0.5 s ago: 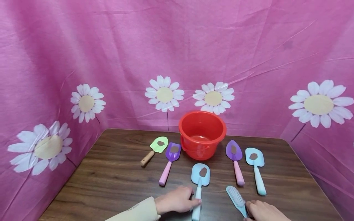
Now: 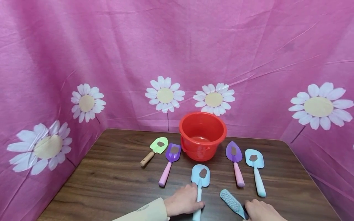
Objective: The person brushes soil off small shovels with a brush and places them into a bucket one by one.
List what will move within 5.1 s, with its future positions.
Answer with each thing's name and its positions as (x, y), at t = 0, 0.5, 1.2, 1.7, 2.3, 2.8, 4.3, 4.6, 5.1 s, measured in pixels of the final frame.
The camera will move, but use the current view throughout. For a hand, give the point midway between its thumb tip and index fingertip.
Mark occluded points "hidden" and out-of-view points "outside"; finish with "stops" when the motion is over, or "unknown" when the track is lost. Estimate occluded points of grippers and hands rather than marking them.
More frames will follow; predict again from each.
light blue shovel with white handle: (200, 185) (198, 184) (195, 184) (195, 185) (193, 184) (192, 181) (194, 184) (196, 186) (194, 182)
light blue scrubbing brush: (235, 204) (234, 199) (232, 191) (228, 177) (219, 170) (209, 172) (208, 173) (210, 169) (209, 177)

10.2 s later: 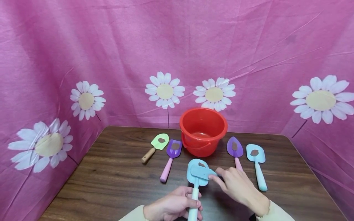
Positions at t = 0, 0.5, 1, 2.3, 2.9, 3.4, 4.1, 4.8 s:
light blue scrubbing brush: (209, 174) (219, 161) (207, 175) (205, 178) (213, 165) (212, 175) (215, 164) (210, 170)
right hand: (219, 182) (229, 169) (218, 181) (216, 186) (222, 172) (224, 182) (228, 172) (221, 177)

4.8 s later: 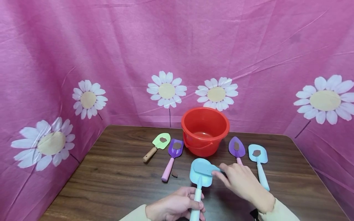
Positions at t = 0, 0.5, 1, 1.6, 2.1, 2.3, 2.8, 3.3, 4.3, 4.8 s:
light blue scrubbing brush: (212, 170) (210, 170) (208, 176) (212, 164) (208, 176) (209, 173) (210, 165) (208, 175) (209, 173) (211, 167)
right hand: (223, 178) (221, 178) (219, 185) (223, 174) (218, 185) (220, 180) (219, 175) (218, 184) (220, 180) (222, 175)

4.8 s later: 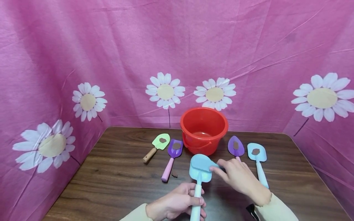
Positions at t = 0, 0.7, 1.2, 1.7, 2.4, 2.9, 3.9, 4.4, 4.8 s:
light blue scrubbing brush: (210, 166) (207, 175) (212, 166) (210, 170) (211, 170) (211, 168) (213, 164) (219, 156) (223, 153)
right hand: (220, 174) (219, 182) (222, 174) (220, 177) (222, 177) (222, 177) (224, 173) (229, 165) (234, 163)

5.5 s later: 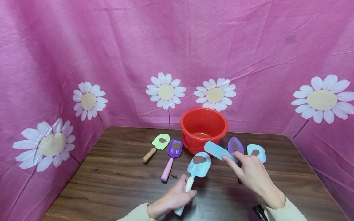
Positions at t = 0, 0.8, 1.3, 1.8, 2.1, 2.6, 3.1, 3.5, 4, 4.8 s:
light blue shovel with white handle: (193, 176) (195, 178) (196, 181) (197, 184) (198, 184) (197, 184) (197, 183) (200, 183) (199, 184) (202, 186)
light blue scrubbing brush: (221, 153) (207, 173) (207, 174) (212, 169) (214, 166) (206, 179) (211, 169) (215, 160) (207, 174) (217, 157)
left hand: (198, 192) (202, 194) (206, 195) (204, 199) (205, 201) (206, 199) (205, 201) (210, 201) (210, 208) (211, 211)
right hand: (232, 163) (217, 182) (218, 183) (222, 176) (225, 175) (218, 188) (223, 176) (225, 171) (218, 182) (228, 168)

